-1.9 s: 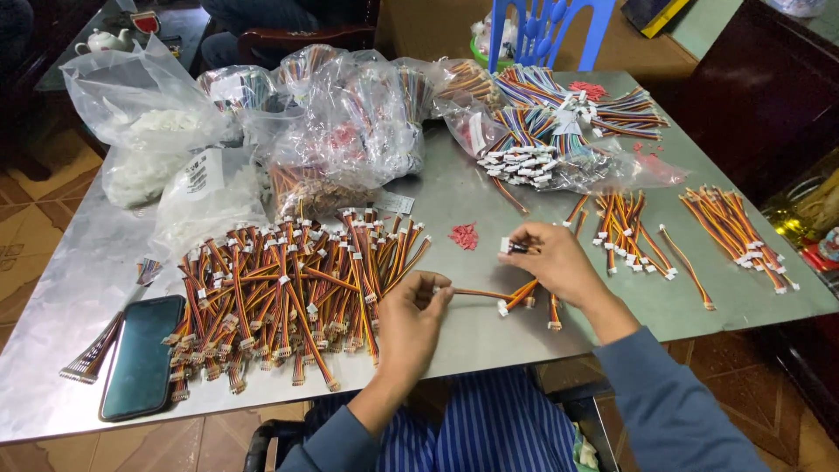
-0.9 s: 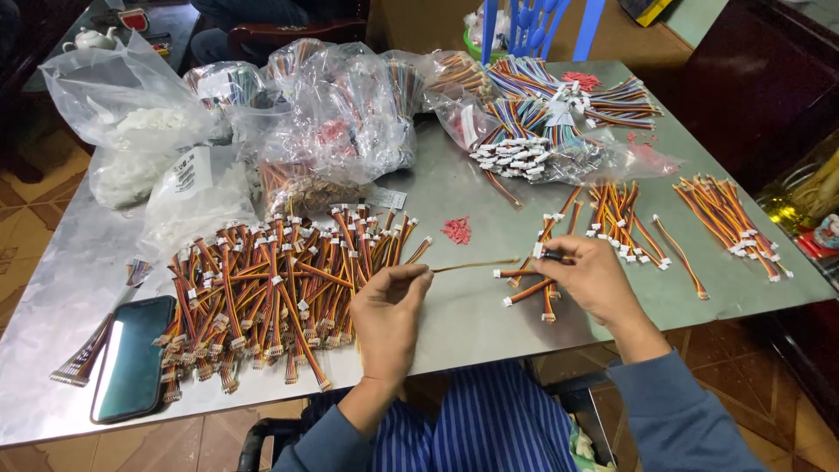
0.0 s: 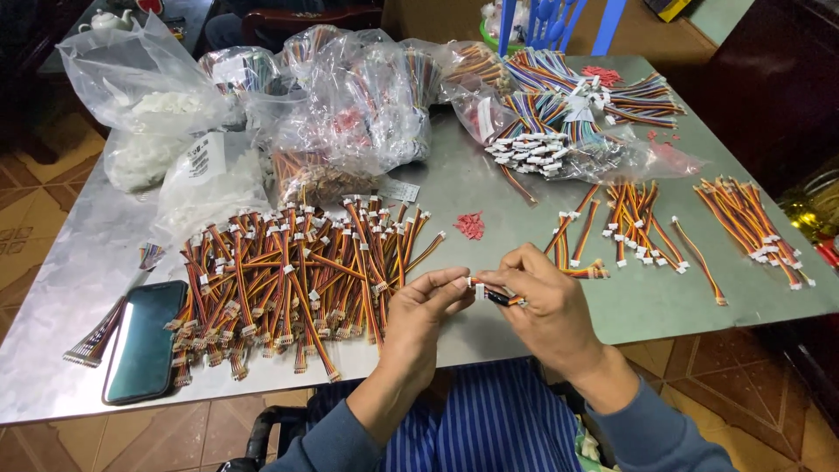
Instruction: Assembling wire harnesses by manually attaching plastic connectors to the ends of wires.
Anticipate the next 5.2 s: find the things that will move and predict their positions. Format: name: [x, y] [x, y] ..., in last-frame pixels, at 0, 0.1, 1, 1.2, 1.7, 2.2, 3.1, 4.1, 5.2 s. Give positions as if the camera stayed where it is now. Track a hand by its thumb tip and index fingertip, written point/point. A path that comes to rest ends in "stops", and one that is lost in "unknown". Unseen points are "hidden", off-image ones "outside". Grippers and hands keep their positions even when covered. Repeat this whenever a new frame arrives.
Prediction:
black insertion tool with white tip: [494, 296] [490, 295] [490, 284] [489, 285] [508, 272] [451, 260] [520, 272] [489, 219] [592, 256]
orange multicolor wire harness: [514, 300] [511, 300] hidden hidden [488, 282] [415, 269] [402, 285] hidden hidden
orange multicolor wire harness: [574, 271] [574, 271] [574, 271] [574, 271] [574, 271] [574, 271] [504, 296] [484, 275] [490, 273]
left hand: [466, 281]/[466, 270] [467, 280]/[466, 269] [467, 281]/[466, 270] [468, 282]/[469, 272] [465, 282]/[469, 275] [480, 305]/[486, 307] [484, 304]/[488, 303] [464, 285]/[463, 274] [453, 277]/[456, 266]
right hand: [488, 283]/[482, 278] [480, 289]/[476, 281] [484, 284]/[506, 313] [483, 288]/[514, 305] [483, 293]/[496, 274] [423, 266]/[446, 284] [509, 291]/[510, 286] [497, 218]/[493, 216] [547, 247]/[546, 235]

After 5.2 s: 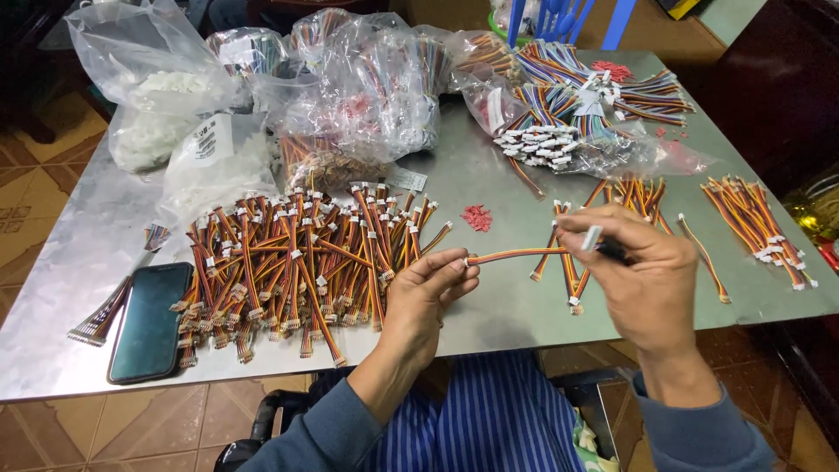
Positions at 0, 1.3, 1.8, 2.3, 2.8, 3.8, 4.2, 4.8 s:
black insertion tool with white tip: [604, 245] [515, 281] [517, 282] [511, 270] [499, 278] [551, 245] [500, 278] [497, 222]
orange multicolor wire harness: [514, 253] [490, 271] [491, 274] [489, 272] [494, 273] [443, 290] hidden hidden
orange multicolor wire harness: [545, 254] [545, 254] [545, 254] [545, 254] [545, 254] [559, 236] [518, 239] [511, 275]
left hand: [461, 265]/[463, 254] [485, 273]/[487, 261] [483, 274]/[485, 265] [475, 270]/[475, 263] [483, 275]/[485, 266] [412, 242]/[431, 220] [448, 291]/[440, 285] [434, 284]/[438, 260]
right hand: [559, 236]/[559, 224] [490, 277]/[491, 270] [486, 279]/[496, 276] [498, 276]/[501, 292] [494, 280]/[516, 298] [537, 266]/[541, 247] [498, 291]/[487, 286] [481, 234]/[483, 224]

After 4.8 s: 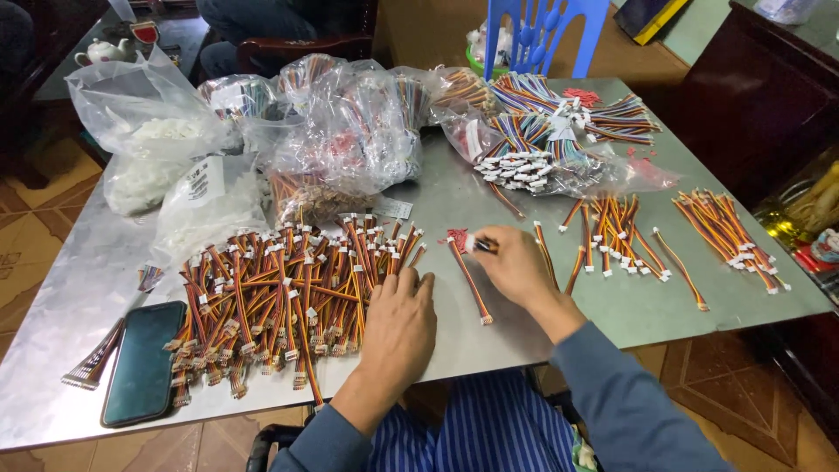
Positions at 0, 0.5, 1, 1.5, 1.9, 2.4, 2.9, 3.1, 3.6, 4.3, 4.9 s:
black insertion tool with white tip: [481, 244] [490, 264] [513, 285] [501, 288] [492, 256] [493, 252] [524, 252] [521, 244] [440, 276] [436, 278] [521, 287]
orange multicolor wire harness: [468, 279] [468, 279] [483, 284] [459, 306] [454, 279] [467, 272] [478, 276] [447, 240] [407, 220] [419, 237] [457, 268]
left hand: [424, 306]/[427, 283] [431, 299]/[423, 275] [432, 298]/[425, 277] [448, 297]/[454, 286] [431, 296]/[442, 281] [441, 295]/[450, 286] [452, 291]/[460, 286] [398, 257]/[401, 246] [382, 251]/[376, 238] [391, 255]/[387, 244] [442, 284]/[440, 275]
right hand: [467, 256]/[468, 246] [479, 276]/[473, 257] [501, 298]/[515, 304] [486, 306]/[490, 304] [483, 268]/[485, 259] [497, 257]/[492, 254] [515, 264]/[513, 250] [508, 254]/[509, 241] [428, 287]/[430, 279] [428, 285]/[424, 280] [510, 295]/[496, 277]

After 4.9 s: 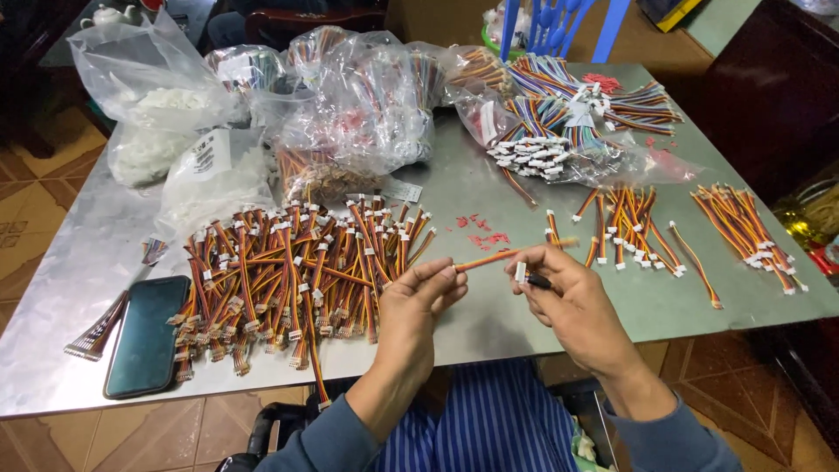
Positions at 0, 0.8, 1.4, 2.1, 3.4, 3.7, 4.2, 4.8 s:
black insertion tool with white tip: [534, 278] [536, 285] [509, 303] [513, 298] [497, 294] [510, 281] [503, 289] [508, 287]
orange multicolor wire harness: [496, 257] [492, 280] [487, 285] [482, 282] [526, 279] [484, 284] [470, 284] [472, 286]
left hand: [452, 272]/[450, 262] [468, 282]/[471, 273] [478, 287]/[479, 275] [478, 289]/[480, 279] [488, 293]/[487, 283] [466, 279]/[466, 272] [455, 266]/[465, 286] [455, 265]/[464, 283]
right hand: [522, 285]/[509, 267] [502, 282]/[502, 265] [501, 286]/[488, 277] [484, 296]/[481, 275] [492, 296]/[509, 319] [492, 297]/[501, 284] [478, 297]/[498, 319] [486, 301]/[498, 312]

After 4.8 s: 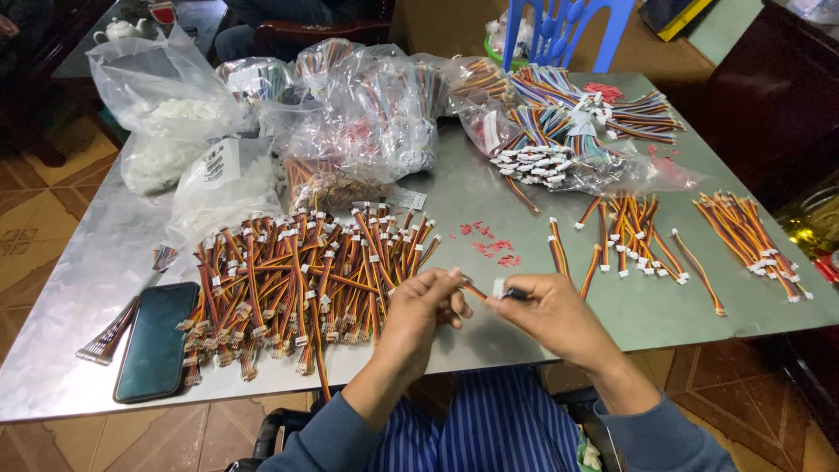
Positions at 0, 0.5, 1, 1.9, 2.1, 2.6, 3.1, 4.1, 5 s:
black insertion tool with white tip: [510, 291] [601, 259] [583, 260] [586, 254] [581, 254] [588, 248] [570, 262] [565, 278] [548, 283]
orange multicolor wire harness: [475, 290] [393, 236] [428, 263] hidden hidden hidden hidden hidden hidden
orange multicolor wire harness: [558, 253] [558, 253] [558, 253] [558, 253] [558, 253] [561, 259] [545, 257] [539, 274] [525, 278]
orange multicolor wire harness: [589, 273] [589, 273] [589, 273] [589, 273] [589, 273] [596, 244] [581, 252] [541, 259] [570, 255]
orange multicolor wire harness: [323, 372] [323, 372] [323, 372] hidden hidden hidden hidden outside [322, 285]
left hand: [457, 270]/[466, 287] [409, 276]/[411, 280] [436, 311]/[435, 298] [375, 223]/[367, 204] [453, 301]/[456, 291] [381, 291]/[400, 273] [380, 290]/[397, 276] outside [303, 292]/[315, 282]
right hand: [488, 305]/[500, 316] [580, 267]/[597, 260] [559, 268]/[581, 255] [567, 266]/[585, 273] [570, 264]/[585, 271] [586, 256]/[584, 255] [572, 267]/[561, 261] [560, 287]/[559, 281] [545, 294]/[541, 281]

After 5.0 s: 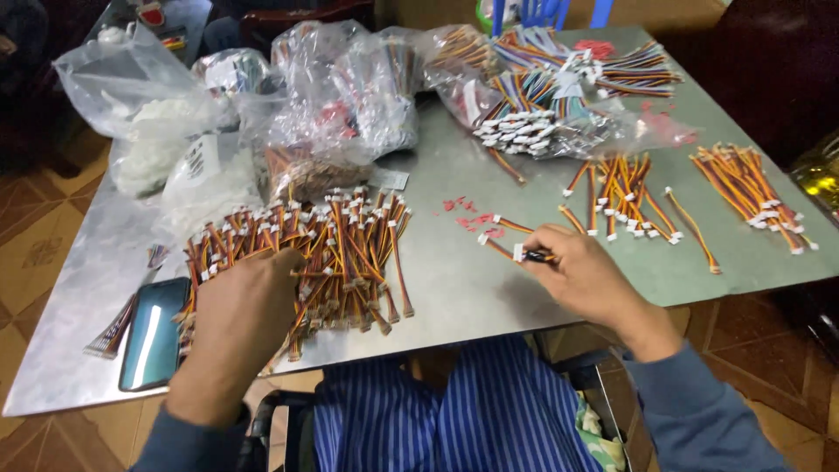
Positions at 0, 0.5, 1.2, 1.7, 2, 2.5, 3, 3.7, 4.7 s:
black insertion tool with white tip: [532, 256] [528, 249] [518, 223] [529, 222] [512, 227] [516, 225] [545, 214] [486, 268] [486, 257]
orange multicolor wire harness: [506, 253] [498, 284] [472, 262] [480, 271] [480, 270] [482, 268] [471, 241] [459, 263] [461, 264]
orange multicolor wire harness: [519, 228] [485, 225] stops
orange multicolor wire harness: [309, 274] [284, 341] stops
left hand: [287, 282]/[298, 271] [448, 255]/[455, 259] [435, 271]/[444, 261] [438, 280]/[443, 268] [433, 279]/[434, 271] [438, 284]/[436, 279] [437, 257]/[432, 247] [450, 263]/[453, 253] [452, 264]/[454, 255]
right hand: [530, 268]/[524, 254] [520, 270]/[512, 257] [508, 236]/[504, 227] [522, 236]/[518, 227] [503, 244]/[502, 231] [520, 228]/[507, 219] [519, 219]/[514, 209] [478, 260]/[463, 250] [473, 262]/[478, 269]

